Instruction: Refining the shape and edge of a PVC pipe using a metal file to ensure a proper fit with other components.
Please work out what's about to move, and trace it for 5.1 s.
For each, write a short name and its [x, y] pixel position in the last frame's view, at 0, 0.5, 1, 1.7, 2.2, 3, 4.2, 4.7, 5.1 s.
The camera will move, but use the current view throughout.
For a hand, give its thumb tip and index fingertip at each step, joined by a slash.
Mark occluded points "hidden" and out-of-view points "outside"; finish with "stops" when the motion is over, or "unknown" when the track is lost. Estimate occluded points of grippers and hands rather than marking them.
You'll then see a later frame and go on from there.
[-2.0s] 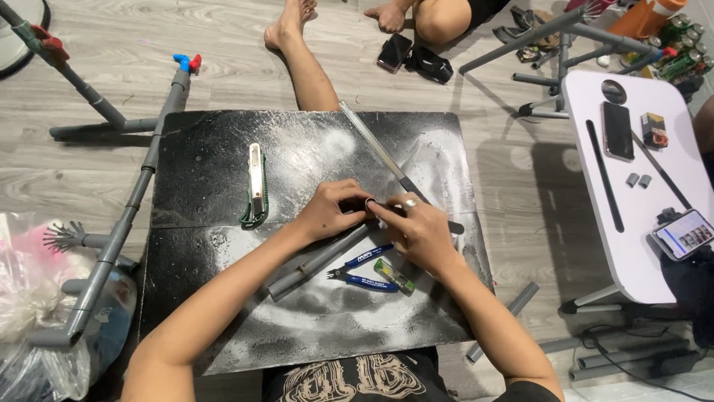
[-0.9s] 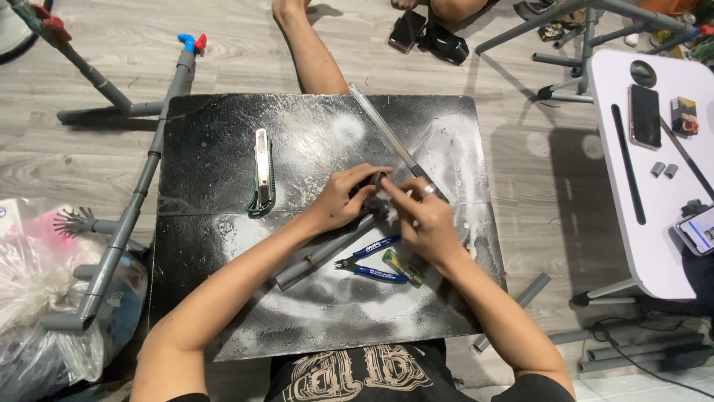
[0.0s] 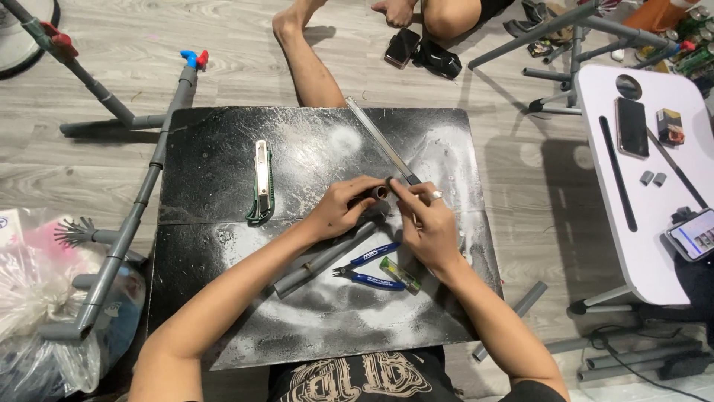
right hand: [404, 202]/[393, 183] [402, 199]/[388, 184] [408, 200]/[394, 185] [400, 206]/[386, 193] [397, 207]/[387, 195] [396, 207]/[386, 193] [390, 210]/[384, 191] stops

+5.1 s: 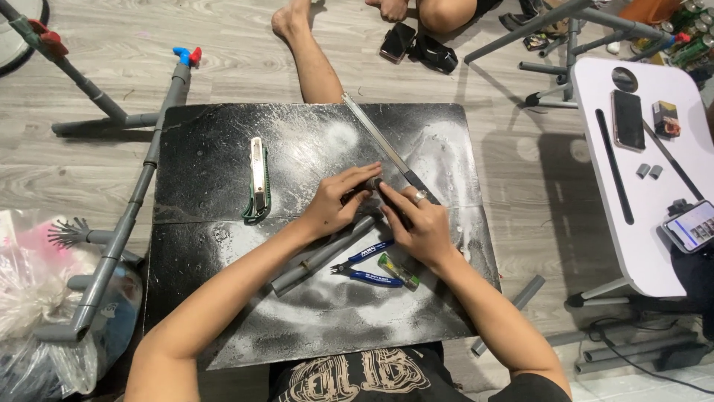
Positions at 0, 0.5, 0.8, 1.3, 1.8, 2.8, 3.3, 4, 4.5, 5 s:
flat dark metal file: [402, 214] [402, 211] [402, 211] [401, 211] [403, 211] [404, 210] [407, 210] [416, 204] [414, 205] [405, 212]
left hand: [371, 190]/[383, 170] [378, 203]/[389, 187] [378, 204]/[385, 192] [374, 200]/[386, 188] [378, 198]/[389, 184] [374, 198]/[385, 186] [373, 199]/[387, 185] [368, 189]/[377, 169] [367, 195]/[376, 179] [367, 197]/[373, 184]
right hand: [386, 205]/[381, 186] [388, 202]/[383, 182] [387, 202]/[382, 181] [385, 204]/[380, 184] [388, 202]/[382, 181] [390, 201]/[383, 184] [391, 200]/[385, 181] [399, 194]/[396, 177] [399, 194]/[393, 180] [391, 204]/[383, 189]

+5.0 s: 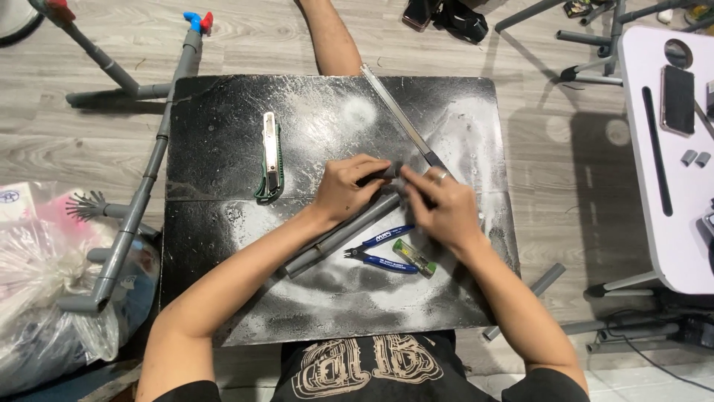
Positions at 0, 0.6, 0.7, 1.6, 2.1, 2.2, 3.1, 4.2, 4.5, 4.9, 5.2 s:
short gray PVC pipe: [379, 174] [373, 178] [371, 176] [377, 178] [378, 177] [376, 174] [377, 177] [371, 161] [371, 160] [367, 160] [365, 160]
flat dark metal file: [424, 198] [414, 205] [413, 203] [418, 198] [421, 197] [422, 198] [426, 194] [431, 190] [438, 188] [437, 189] [438, 182]
left hand: [383, 179]/[390, 166] [382, 178]/[390, 167] [380, 177]/[388, 166] [386, 181]/[389, 172] [386, 182]/[388, 169] [384, 178]/[385, 165] [385, 180]/[387, 169] [384, 163]/[386, 144] [381, 162]/[384, 143] stops
right hand: [409, 188]/[402, 172] [399, 198]/[392, 182] [397, 195]/[391, 179] [402, 184]/[397, 168] [405, 184]/[401, 169] [408, 190]/[403, 173] [410, 183]/[406, 165] [411, 184]/[409, 165] [420, 181]/[418, 159] [419, 182]/[420, 157] [432, 178]/[429, 168]

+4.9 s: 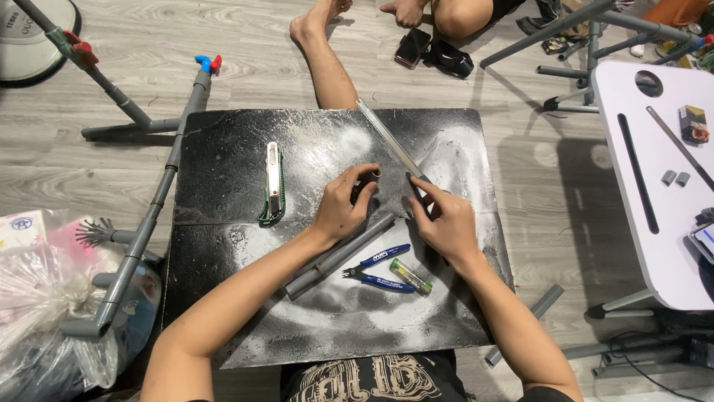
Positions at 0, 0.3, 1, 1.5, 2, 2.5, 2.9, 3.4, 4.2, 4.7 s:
flat dark metal file: [430, 209] [431, 202] [452, 220] [451, 211] [454, 215] [454, 216] [451, 216] [455, 215] [453, 217] [446, 220]
left hand: [376, 184]/[380, 170] [374, 184]/[378, 169] [384, 190]/[382, 190] [382, 188]/[380, 193] [383, 195]/[381, 197] [384, 193]/[390, 183] [383, 192]/[384, 188] [387, 194]/[381, 194] stops
right hand: [412, 202]/[412, 180] [425, 199]/[422, 189] [412, 205]/[427, 208] [430, 203]/[432, 200] [430, 210]/[436, 208] [422, 199]/[433, 206] [418, 198]/[428, 202] [421, 202]/[433, 206] [416, 204]/[434, 216] [414, 201]/[418, 208]

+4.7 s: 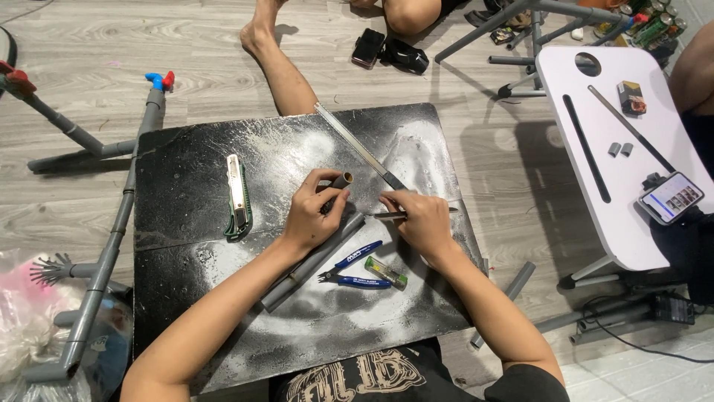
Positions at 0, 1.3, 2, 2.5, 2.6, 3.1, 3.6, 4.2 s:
flat dark metal file: [413, 213] [410, 212] [420, 218] [411, 220] [413, 219] [407, 208] [400, 211] [389, 213]
left hand: [348, 192]/[345, 198] [350, 194]/[345, 192] [339, 193]/[345, 191] [340, 195]/[346, 192] [341, 196]/[346, 192] [341, 194]/[345, 192] [347, 197]/[349, 175] [348, 197]/[352, 178]
right hand: [380, 198]/[385, 205] [385, 204]/[393, 211] [381, 212]/[396, 218] [378, 208]/[381, 197] [379, 211]/[385, 203] [390, 201]/[388, 190] [381, 204]/[366, 184] [372, 210]/[360, 193]

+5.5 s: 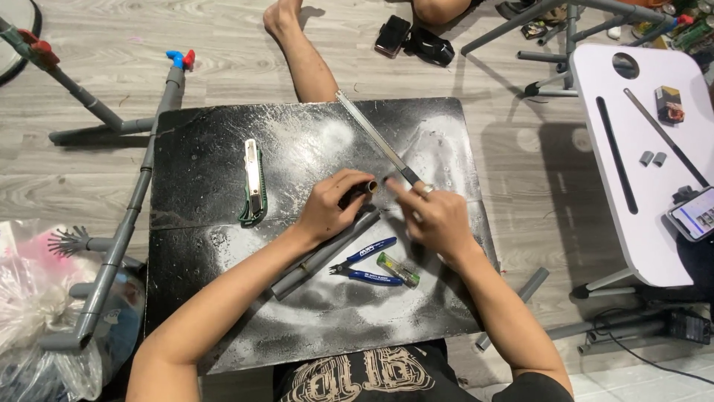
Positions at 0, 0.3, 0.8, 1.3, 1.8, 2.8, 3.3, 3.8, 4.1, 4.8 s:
short gray PVC pipe: [359, 191] [353, 188] [357, 191] [367, 204] [374, 204] [374, 202] [373, 207] [374, 205] [369, 192] [358, 186]
flat dark metal file: [418, 209] [422, 204] [411, 209] [432, 209] [437, 211] [439, 210] [436, 215] [436, 213] [438, 210] [442, 211]
left hand: [367, 194]/[375, 180] [362, 188]/[368, 177] [365, 190]/[371, 180] [372, 196]/[378, 193] [372, 201]/[379, 195] [375, 201]/[383, 193] [377, 206]/[386, 199] [372, 204]/[387, 198] [369, 192]/[376, 184] [367, 192]/[373, 186]
right hand: [403, 200]/[387, 184] [411, 192]/[398, 176] [394, 204]/[386, 189] [390, 201]/[388, 196] [394, 198]/[392, 198] [391, 199]/[392, 195] [388, 203]/[392, 202] [390, 206]/[391, 205] [396, 203]/[393, 199] [395, 201]/[405, 204]

